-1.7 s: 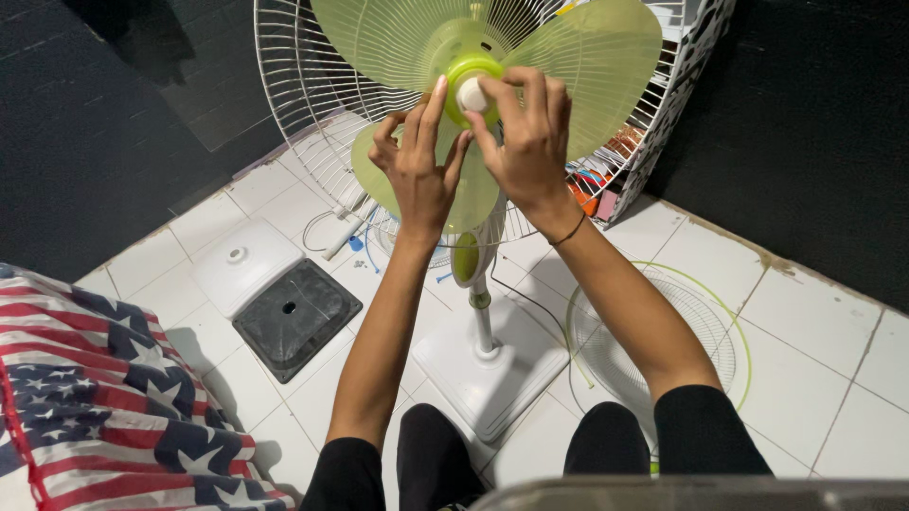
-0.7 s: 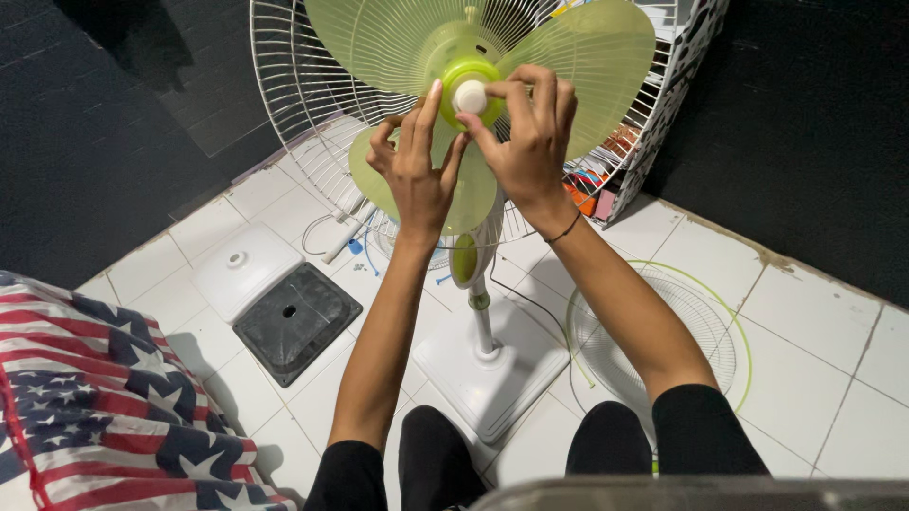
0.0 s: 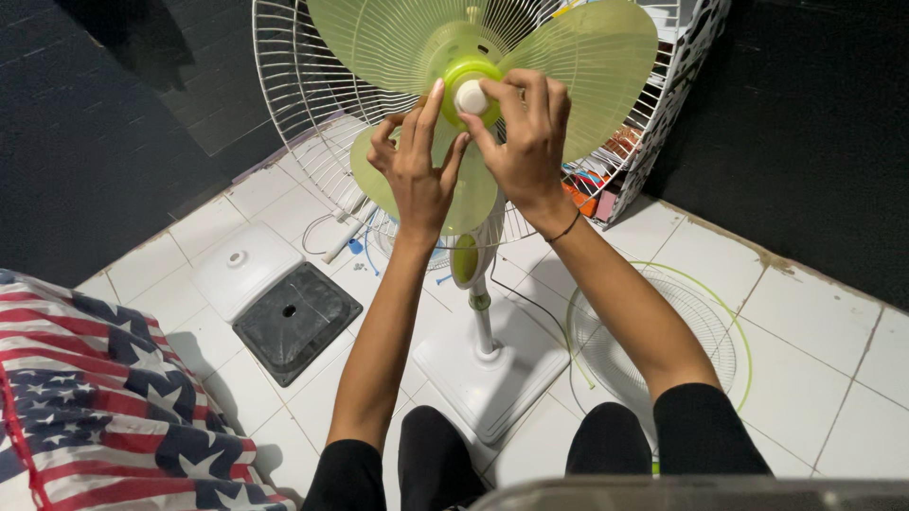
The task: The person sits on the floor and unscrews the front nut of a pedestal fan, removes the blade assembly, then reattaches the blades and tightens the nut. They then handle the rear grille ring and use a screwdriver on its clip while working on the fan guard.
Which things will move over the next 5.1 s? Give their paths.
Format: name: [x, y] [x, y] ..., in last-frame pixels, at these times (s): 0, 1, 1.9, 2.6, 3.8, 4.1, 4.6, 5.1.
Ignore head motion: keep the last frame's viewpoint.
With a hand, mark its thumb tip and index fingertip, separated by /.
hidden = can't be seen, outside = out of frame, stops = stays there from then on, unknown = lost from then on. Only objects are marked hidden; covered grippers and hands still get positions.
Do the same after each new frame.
left hand: [470, 136]/[436, 88] [470, 134]/[432, 87] [464, 134]/[435, 86] [471, 128]/[447, 80] [469, 122]/[472, 83] [474, 116]/[462, 87] [478, 116]/[483, 76] [481, 110]/[469, 80]
right hand: [466, 117]/[486, 84] [481, 119]/[472, 83] [459, 125]/[488, 82] [533, 117]/[552, 101] [482, 169]/[482, 177] stops

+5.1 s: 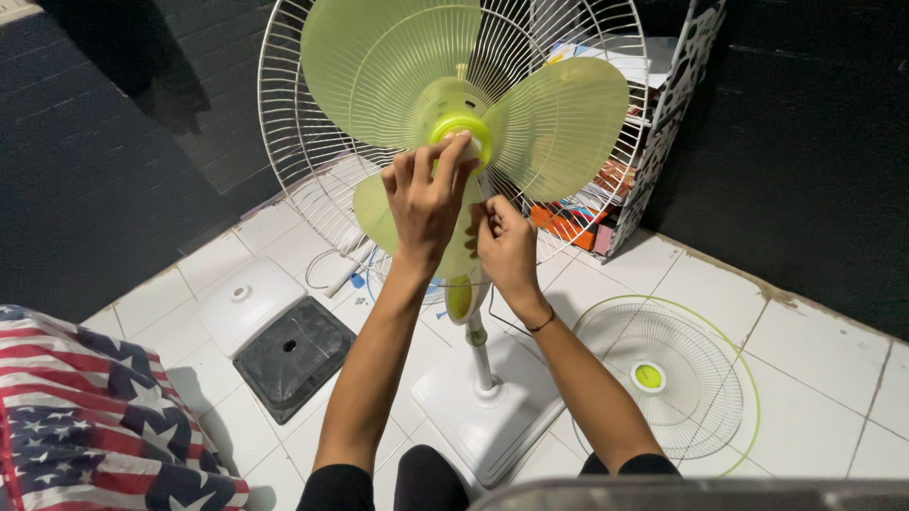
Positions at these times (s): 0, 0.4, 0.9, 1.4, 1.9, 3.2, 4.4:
green three-blade fan propeller: [459, 126] [461, 125] [460, 130] [449, 173] stops
left hand: [474, 158]/[461, 132] [480, 155]/[462, 132] [447, 215]/[415, 189] [398, 284]/[369, 270] [402, 284]/[413, 272] [430, 333]/[435, 329] [480, 349]/[472, 352]
right hand: [475, 208]/[476, 218] [477, 207]/[477, 218] [471, 237]/[474, 235] [564, 264]/[578, 256] [547, 262]/[541, 266] [641, 322]/[636, 322] [508, 332]/[509, 332]

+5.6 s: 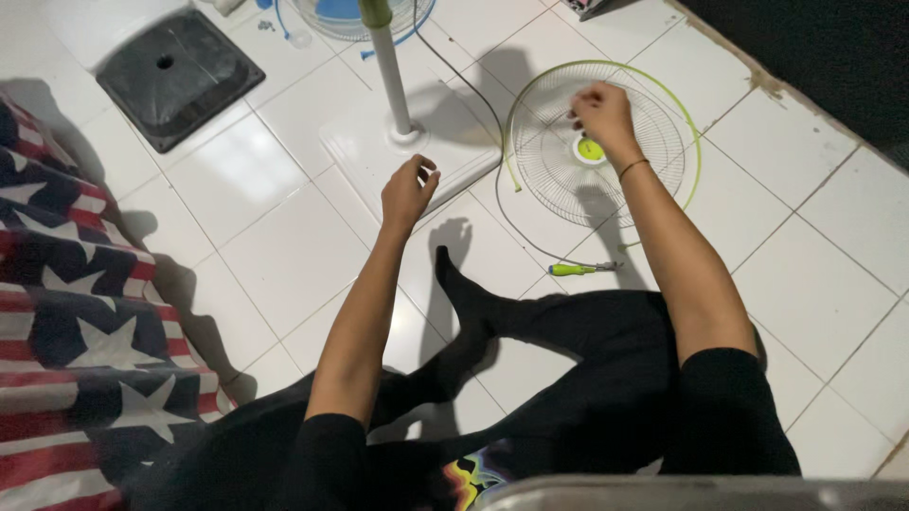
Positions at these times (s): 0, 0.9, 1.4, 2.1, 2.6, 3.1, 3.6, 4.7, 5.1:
green fan guard clamp ring: [604, 152] [606, 142] [606, 146] [628, 94] [573, 64] [536, 101] [420, 137] [421, 200] [439, 200]
left hand: [436, 175]/[430, 170] [501, 210]/[503, 202] [530, 181]/[541, 165] [516, 170]/[516, 159] [461, 139]/[458, 134] [378, 135]/[364, 125] [345, 163]/[333, 144] [451, 142]/[444, 126] [469, 135]/[462, 127]
right hand: [573, 100]/[573, 102] [656, 211]/[675, 218] [657, 215]/[655, 224] [697, 116]/[705, 129] [647, 75]/[666, 80] [595, 49]/[642, 15] [502, 75]/[500, 38] [495, 149]/[490, 132] [618, 137]/[616, 136]

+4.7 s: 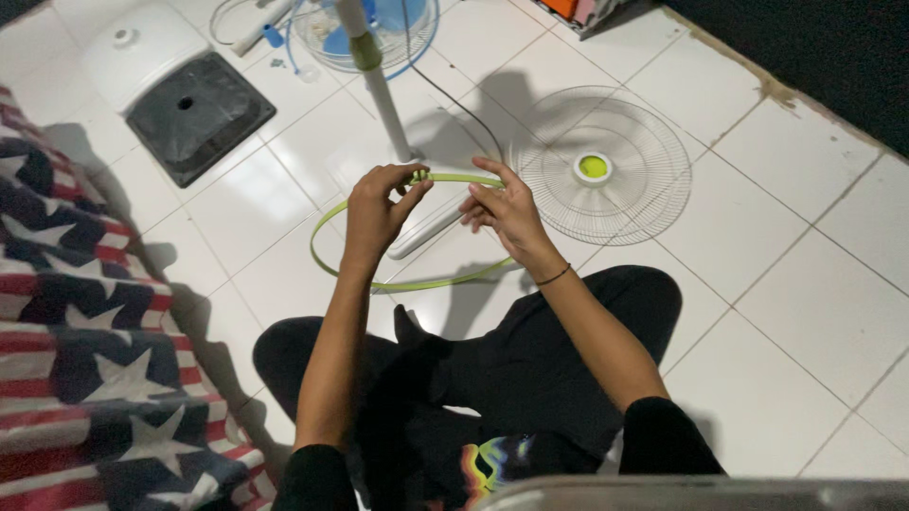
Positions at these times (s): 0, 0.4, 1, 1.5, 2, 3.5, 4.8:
green fan guard clamp ring: [415, 231] [439, 218] [457, 203] [459, 209] [461, 212] [440, 242] [439, 258]
small metal screw: hidden hidden hidden hidden hidden [445, 168] [421, 182]
left hand: [429, 185]/[422, 168] [452, 173]/[446, 164] [466, 158]/[461, 150] [467, 159]/[461, 152] [464, 158]/[458, 152] [444, 201]/[427, 180] [417, 188]/[419, 181]
right hand: [477, 188]/[473, 169] [617, 162]/[615, 160] [598, 160]/[593, 159] [588, 167]/[591, 166] [595, 162]/[595, 164] [450, 166]/[446, 162] [429, 183]/[424, 184]

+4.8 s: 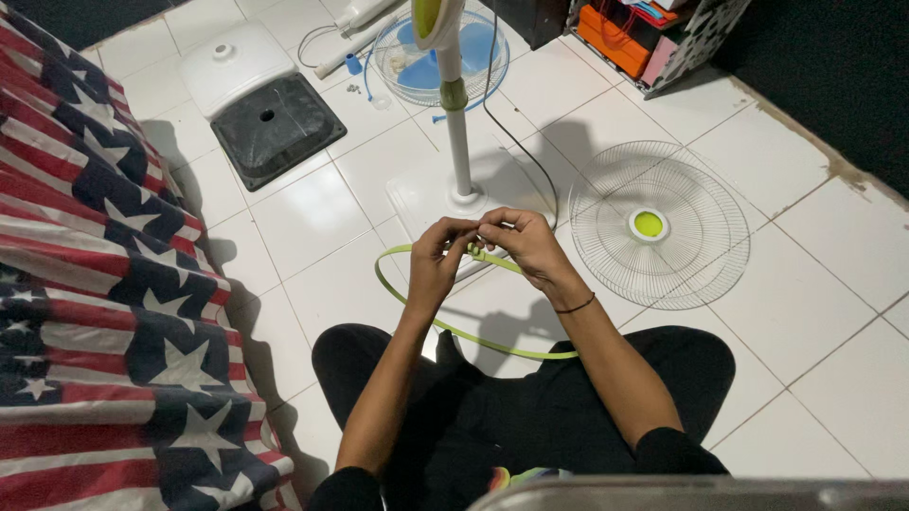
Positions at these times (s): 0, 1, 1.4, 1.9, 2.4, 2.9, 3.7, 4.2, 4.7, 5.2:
left hand: [472, 233]/[475, 226] [474, 247]/[472, 251] [476, 249]/[474, 251] [478, 250]/[477, 248] [479, 251]/[478, 248] [481, 247]/[480, 247] [478, 247]/[479, 247] [477, 248]/[480, 247] [481, 252]/[484, 250] [473, 247]/[476, 245]
right hand: [483, 229]/[478, 229] [525, 202]/[528, 189] [518, 208]/[521, 197] [500, 224]/[505, 214] [494, 230]/[504, 213] [490, 235]/[497, 220] [497, 241]/[496, 233] [495, 242]/[495, 239] [492, 242]/[496, 238] [496, 241]/[485, 224]

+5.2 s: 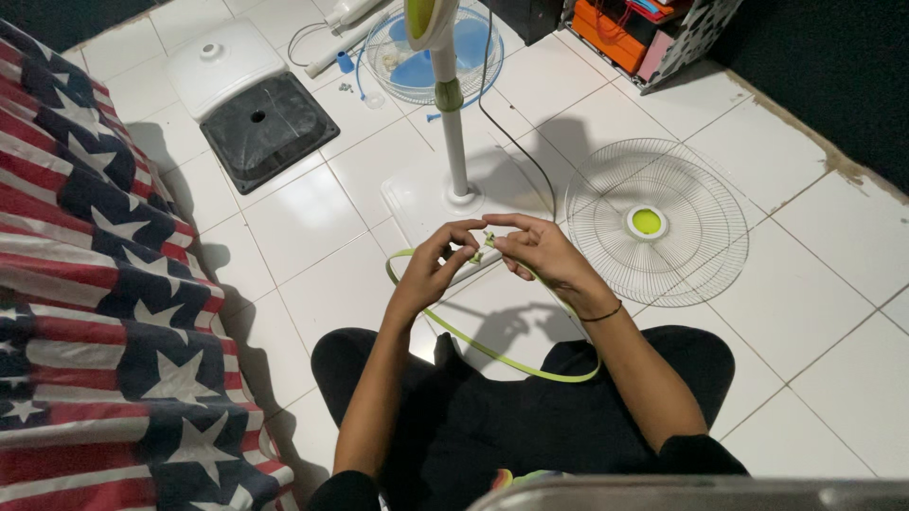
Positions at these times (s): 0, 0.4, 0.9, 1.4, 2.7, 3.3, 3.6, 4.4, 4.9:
small metal screw: [487, 236] [495, 232] [494, 234] [488, 249] [489, 259] hidden hidden hidden hidden
left hand: [473, 249]/[475, 247] [465, 245]/[468, 245] [460, 234]/[463, 231] [465, 239]/[467, 235] [475, 249]/[472, 246] [481, 248]/[476, 242] [477, 244]/[475, 239] [459, 248]/[459, 230] [479, 259]/[477, 252]
right hand: [496, 243]/[485, 225] [504, 238]/[495, 244] [504, 239]/[496, 240] [497, 250]/[492, 255] [495, 256]/[495, 265] [497, 258]/[499, 259] stops

